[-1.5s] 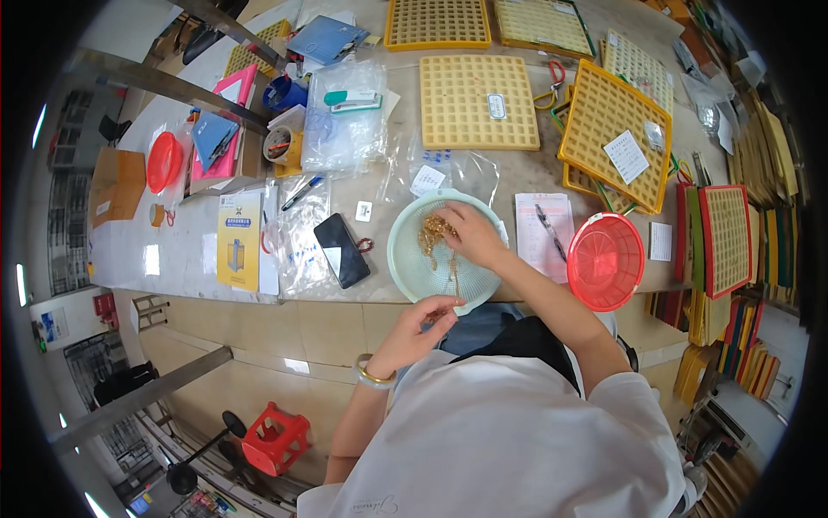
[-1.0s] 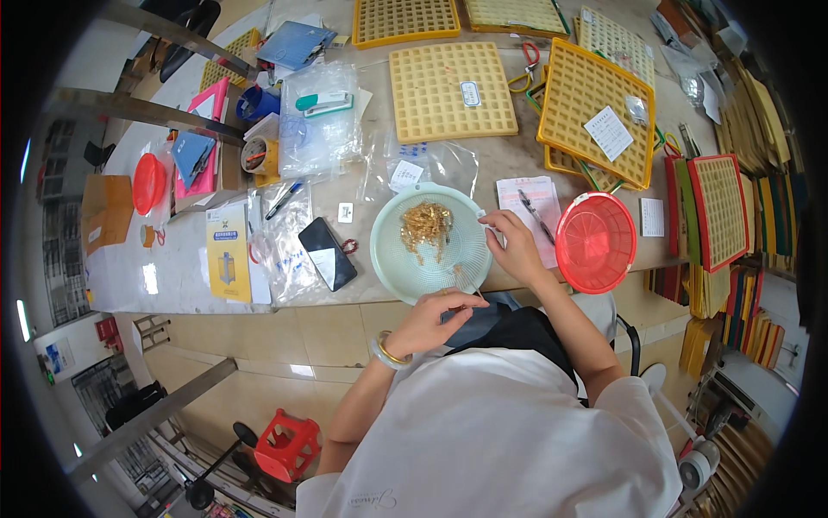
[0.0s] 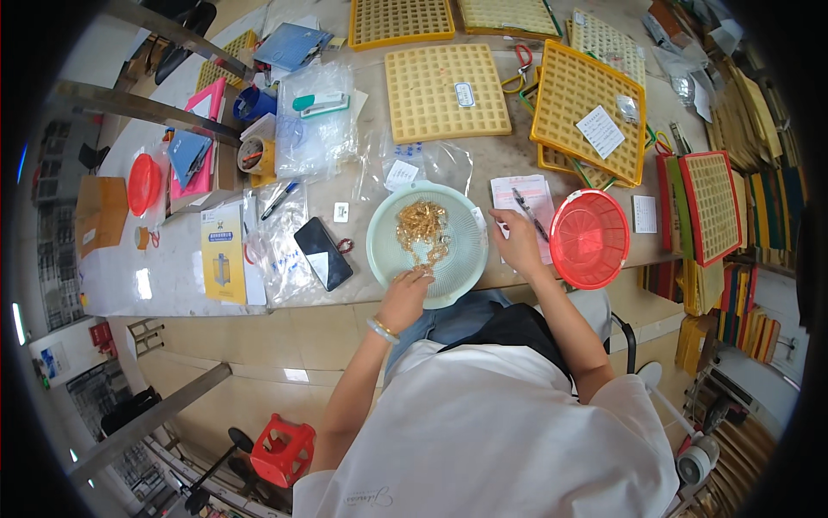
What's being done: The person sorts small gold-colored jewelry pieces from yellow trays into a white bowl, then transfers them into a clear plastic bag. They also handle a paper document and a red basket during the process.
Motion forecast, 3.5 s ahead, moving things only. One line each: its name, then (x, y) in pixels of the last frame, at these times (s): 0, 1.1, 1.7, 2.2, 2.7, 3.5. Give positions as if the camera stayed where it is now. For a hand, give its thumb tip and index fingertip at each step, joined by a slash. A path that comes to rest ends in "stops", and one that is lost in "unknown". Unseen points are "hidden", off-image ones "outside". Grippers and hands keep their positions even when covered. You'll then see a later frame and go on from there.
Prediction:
pale green plastic strainer bowl: (427, 245) (420, 256) (321, 338) (257, 399) (262, 402) (230, 375)
left hand: (419, 289)/(430, 277) (397, 302)/(396, 292) (340, 381)/(339, 374) (285, 424)/(286, 417) (286, 427)/(287, 421) (253, 407)/(256, 401)
right hand: (495, 226)/(493, 212) (486, 215)/(480, 223) (436, 278)/(440, 272) (395, 329)/(397, 318) (387, 335)/(389, 322) (346, 320)/(348, 316)

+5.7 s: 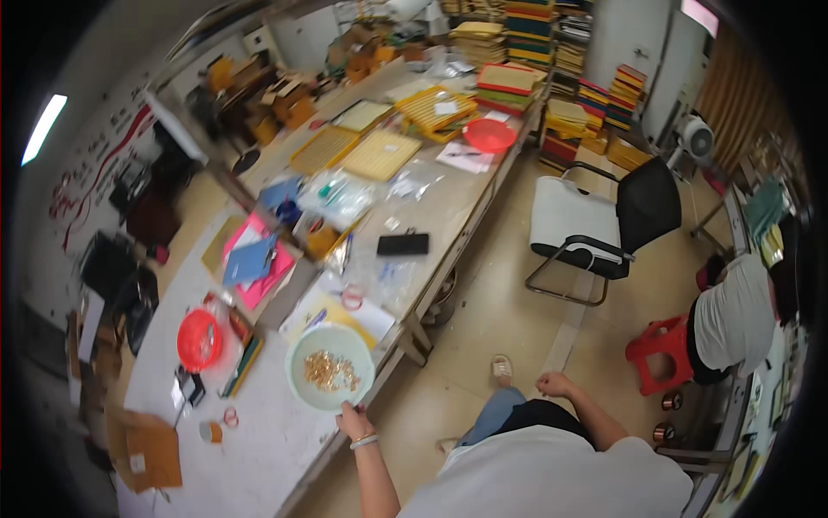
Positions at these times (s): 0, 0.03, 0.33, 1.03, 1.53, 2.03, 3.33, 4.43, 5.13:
pale green plastic strainer bowl: (330, 368) (331, 362) (333, 349) hidden hidden hidden hidden hidden hidden
left hand: (344, 401)/(343, 400) (344, 394)/(344, 394) (348, 380)/(353, 376) (445, 192)/(443, 191) (452, 166)/(451, 166) (463, 143)/(458, 147) (466, 130)/(462, 135) stops
right hand: (536, 387)/(536, 388) (542, 388)/(542, 390) (585, 340)/(585, 342) (538, 126)/(534, 130) (500, 60)/(498, 62) (469, 73)/(477, 73) (462, 75)/(464, 75) stops

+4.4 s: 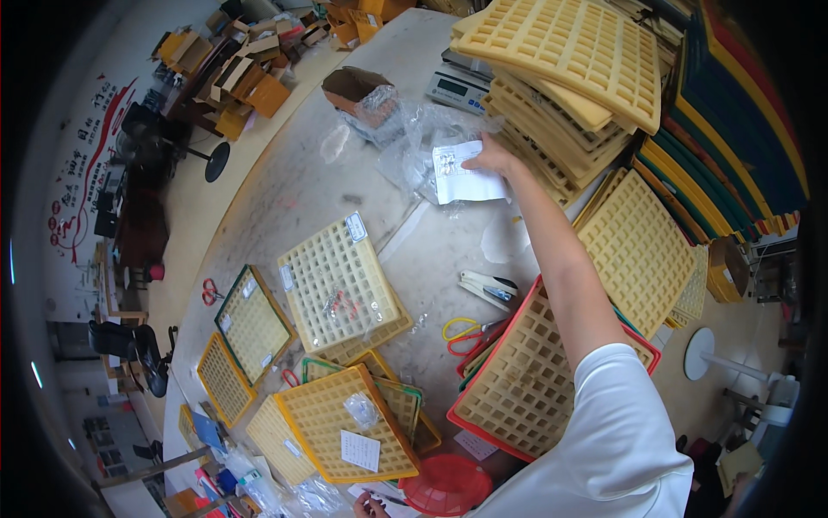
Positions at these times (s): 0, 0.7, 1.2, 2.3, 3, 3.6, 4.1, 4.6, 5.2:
white printed paper document: (467, 174) (460, 173) (474, 201) (655, 270) (755, 244) outside outside (346, 508) outside
large clear plastic bag: (430, 149) (432, 151) (447, 194) (650, 190) (558, 308) outside outside outside outside
small clear plastic bag: (503, 238) (503, 238) hidden (462, 259) outside outside outside outside outside
left hand: (373, 501)/(368, 496) (375, 500)/(371, 494) (376, 494)/(373, 489) (461, 259)/(457, 267) outside outside outside outside outside
right hand: (463, 167)/(482, 131) (454, 168)/(477, 137) (472, 187)/(475, 148) (685, 207)/(704, 149) (788, 195)/(768, 128) unknown

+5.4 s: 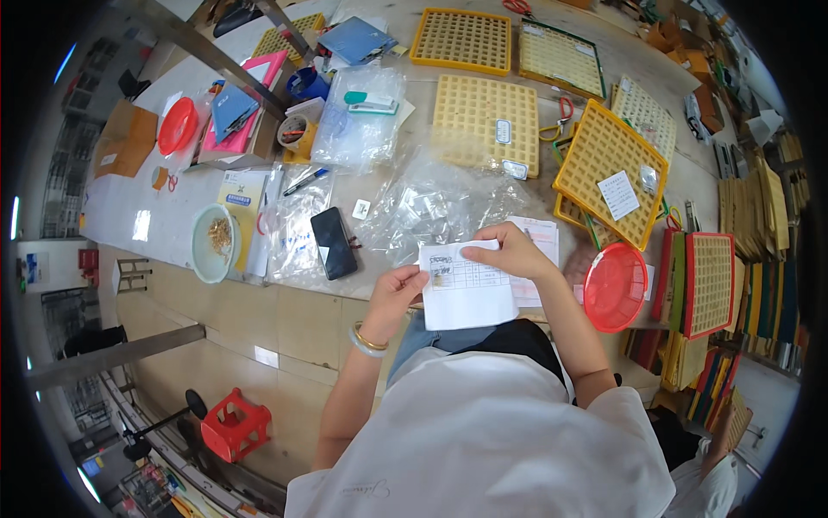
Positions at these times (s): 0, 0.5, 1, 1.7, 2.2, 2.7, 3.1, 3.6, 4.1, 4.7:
white printed paper document: (466, 285) (429, 302) (423, 312) (432, 339) (437, 332) (434, 332) (441, 327) (406, 298) (382, 286) (368, 292)
left hand: (425, 275)/(432, 271) (377, 307)/(382, 295) (390, 304)/(373, 287) (391, 300)/(387, 292) (394, 291)/(394, 287) (383, 289)/(384, 288) (384, 291)/(378, 290) (344, 299)/(355, 282) (296, 306)/(311, 297) (275, 327)/(289, 315)
right hand: (467, 253)/(471, 256) (430, 262)/(438, 263) (427, 277)/(432, 274) (406, 318)/(411, 306) (413, 308)/(415, 305) (402, 304)/(406, 304) (405, 306)/(408, 294) (373, 266)/(376, 256) (411, 252)/(418, 235) (398, 242)/(417, 218)

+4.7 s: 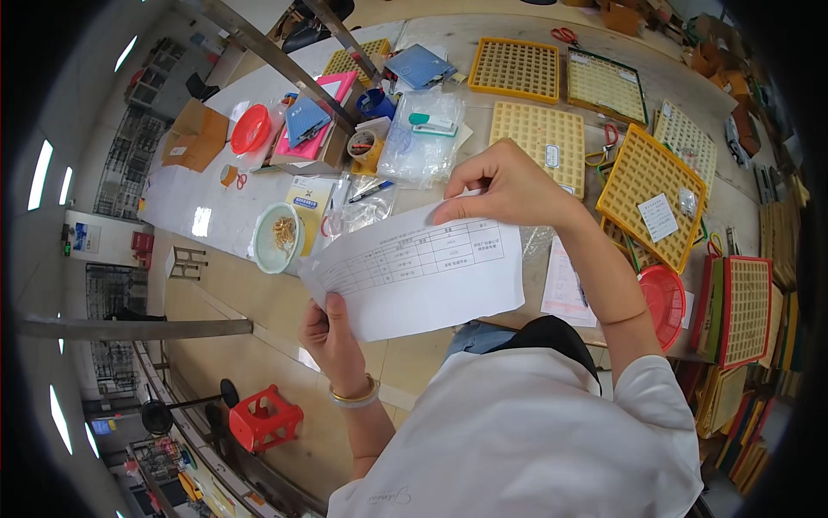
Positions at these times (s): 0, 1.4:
white printed paper document: (414, 269) (387, 258)
left hand: (329, 294)/(343, 288) (306, 307)/(313, 291)
right hand: (440, 223)/(458, 210) (473, 199)/(505, 218)

